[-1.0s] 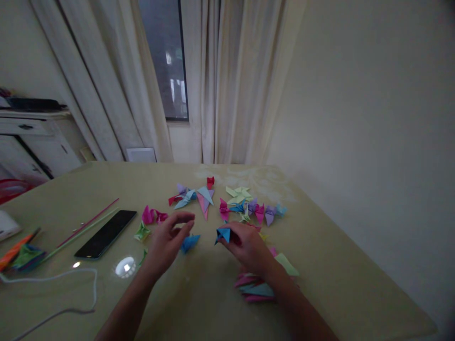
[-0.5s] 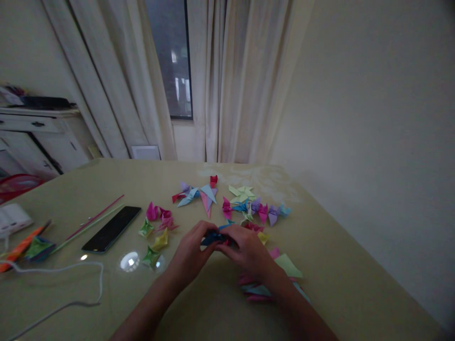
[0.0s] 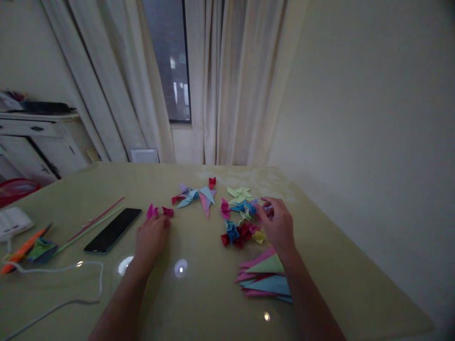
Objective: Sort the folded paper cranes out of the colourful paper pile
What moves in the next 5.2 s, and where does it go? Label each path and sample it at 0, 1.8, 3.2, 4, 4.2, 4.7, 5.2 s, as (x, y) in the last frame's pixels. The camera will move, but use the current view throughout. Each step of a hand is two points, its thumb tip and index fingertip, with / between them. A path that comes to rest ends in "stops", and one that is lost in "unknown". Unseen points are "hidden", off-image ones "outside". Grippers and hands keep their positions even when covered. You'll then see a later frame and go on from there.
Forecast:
magenta origami flower: (152, 211) hidden (258, 211) (258, 211) hidden hidden hidden
magenta origami flower: (168, 212) (168, 212) (225, 231) (255, 211) stops
green origami flower: (154, 250) (154, 250) (154, 250) (227, 234) (243, 238) stops
yellow origami flower: (159, 242) (159, 242) (159, 242) (159, 242) (181, 237) (234, 224) (258, 246)
left hand: (166, 223)/(167, 222) (160, 218)/(157, 217) (215, 237)/(214, 236) (202, 237)/(200, 235) (155, 230)/(151, 227) (236, 210)/(238, 206) (210, 215)/(207, 216)
right hand: (257, 204)/(260, 200) (242, 213)/(242, 216) (220, 235)/(220, 225) (220, 242)/(222, 234) (235, 222)/(235, 211) (229, 231)/(228, 214) (254, 209)/(252, 208)

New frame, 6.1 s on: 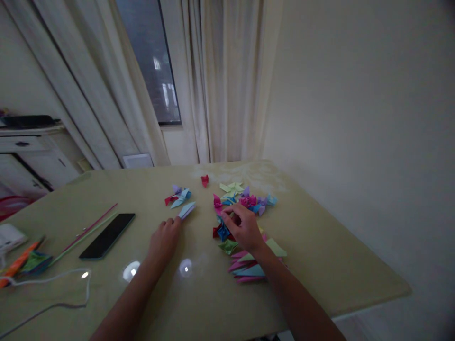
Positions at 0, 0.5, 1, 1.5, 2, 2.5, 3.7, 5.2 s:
pink and light blue flat folded papers: (186, 212) (182, 210) (175, 223) (185, 220) (198, 231) (251, 213) (266, 259) (256, 261)
stack of pastel flat folded papers: (252, 264) (252, 264) (252, 264) (252, 264) (252, 264) (252, 264) (269, 273) (258, 277)
left hand: (175, 229)/(179, 225) (172, 224)/(177, 221) (196, 220)/(194, 220) (200, 223)/(199, 226) (207, 235)/(207, 239) (210, 236)/(200, 251) (261, 284)/(257, 257) (247, 292)/(253, 260)
right hand: (222, 213)/(222, 217) (219, 217)/(219, 220) (217, 218)/(216, 215) (214, 221)/(213, 215) (203, 240)/(203, 218) (262, 209)/(263, 213) (273, 251)/(275, 238) (262, 257)/(264, 249)

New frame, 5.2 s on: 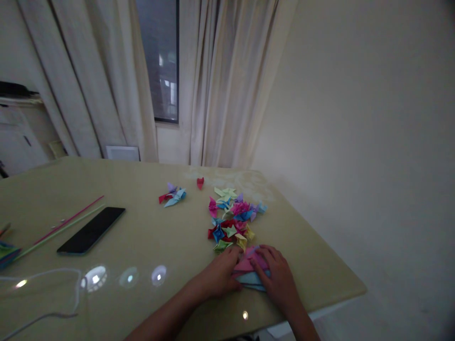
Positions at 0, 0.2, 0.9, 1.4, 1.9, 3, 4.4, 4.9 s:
pink and light blue flat folded papers: (250, 262) (250, 264) (253, 260) (253, 257) (252, 258) (257, 256) (251, 266) (248, 268)
stack of pastel flat folded papers: (250, 277) (251, 279) (253, 278) (251, 278) (250, 278) (261, 273) (250, 276) (250, 278)
left hand: (238, 292)/(245, 262) (242, 295)/(245, 259) (242, 269)/(247, 254) (245, 264)/(251, 251) (238, 261)/(246, 250) (245, 267)/(249, 249) (247, 278)/(243, 260) (245, 282)/(244, 265)
right hand: (253, 260)/(254, 253) (254, 261)/(254, 253) (255, 260)/(252, 254) (255, 259)/(251, 253) (248, 267)/(250, 245) (259, 265)/(266, 244) (252, 264)/(249, 253) (250, 268)/(247, 256)

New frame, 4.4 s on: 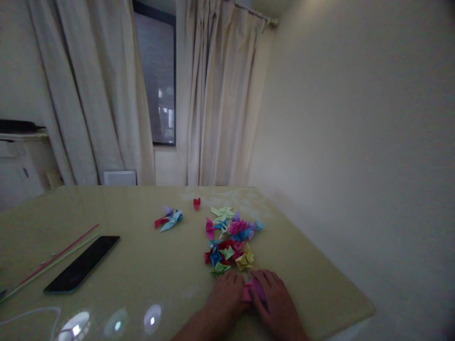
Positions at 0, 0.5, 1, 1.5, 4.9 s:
pink and light blue flat folded papers: (252, 291) (249, 294) (254, 298) (258, 297) (233, 303)
stack of pastel flat folded papers: (250, 302) (249, 304) (251, 310) (258, 310) (231, 306)
blue origami flower: (176, 216) (176, 216) (176, 216) (176, 216) (203, 198)
left hand: (248, 305)/(243, 285) (246, 310)/(244, 290) (247, 322)/(244, 296) (248, 324)/(246, 290) (203, 204)/(199, 205)
right hand: (253, 289)/(249, 275) (251, 293)/(247, 280) (255, 294)/(250, 286) (263, 274)/(258, 271) (243, 299)/(243, 289)

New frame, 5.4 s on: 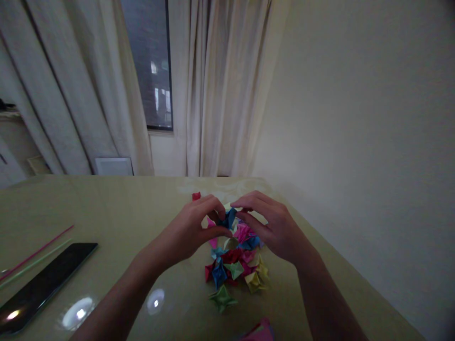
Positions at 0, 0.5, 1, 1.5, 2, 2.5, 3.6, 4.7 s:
blue origami flower: (227, 219) (229, 219) (229, 236) (226, 257) stops
pale blue origami piece: (141, 266) (141, 266) (141, 266) (222, 228) (247, 210) (257, 203) hidden hidden
lilac origami flower: (192, 227) (192, 227) (192, 227) (192, 227) (192, 227) (192, 224) (224, 217) (215, 245)
red origami flower: hidden hidden hidden hidden hidden hidden (180, 234) (244, 301)
left hand: (232, 231)/(222, 224) (229, 219)/(225, 220) (182, 235)/(182, 237) (210, 227)/(205, 232) (221, 208)/(217, 216) (195, 219)/(197, 209) (181, 228)/(186, 220) (196, 209)/(188, 197)
right hand: (238, 214)/(230, 208) (241, 216)/(237, 214) (239, 230)/(239, 235) (241, 225)/(241, 230) (237, 229)/(222, 215) (237, 209)/(231, 205) (231, 210)/(227, 208) (235, 220)/(233, 224)

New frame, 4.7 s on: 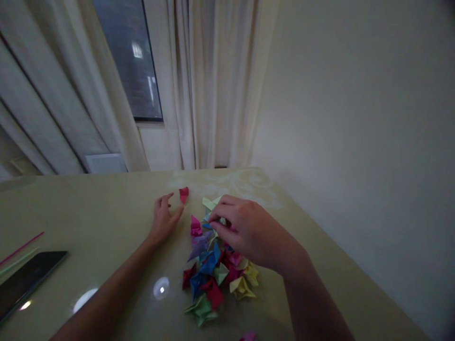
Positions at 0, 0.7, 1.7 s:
red origami flower: (184, 194) (173, 201) (195, 236)
left hand: (182, 205)/(174, 192) (178, 201)/(175, 198) (158, 283)/(142, 305)
right hand: (212, 223)/(209, 227) (221, 220)/(221, 222) outside

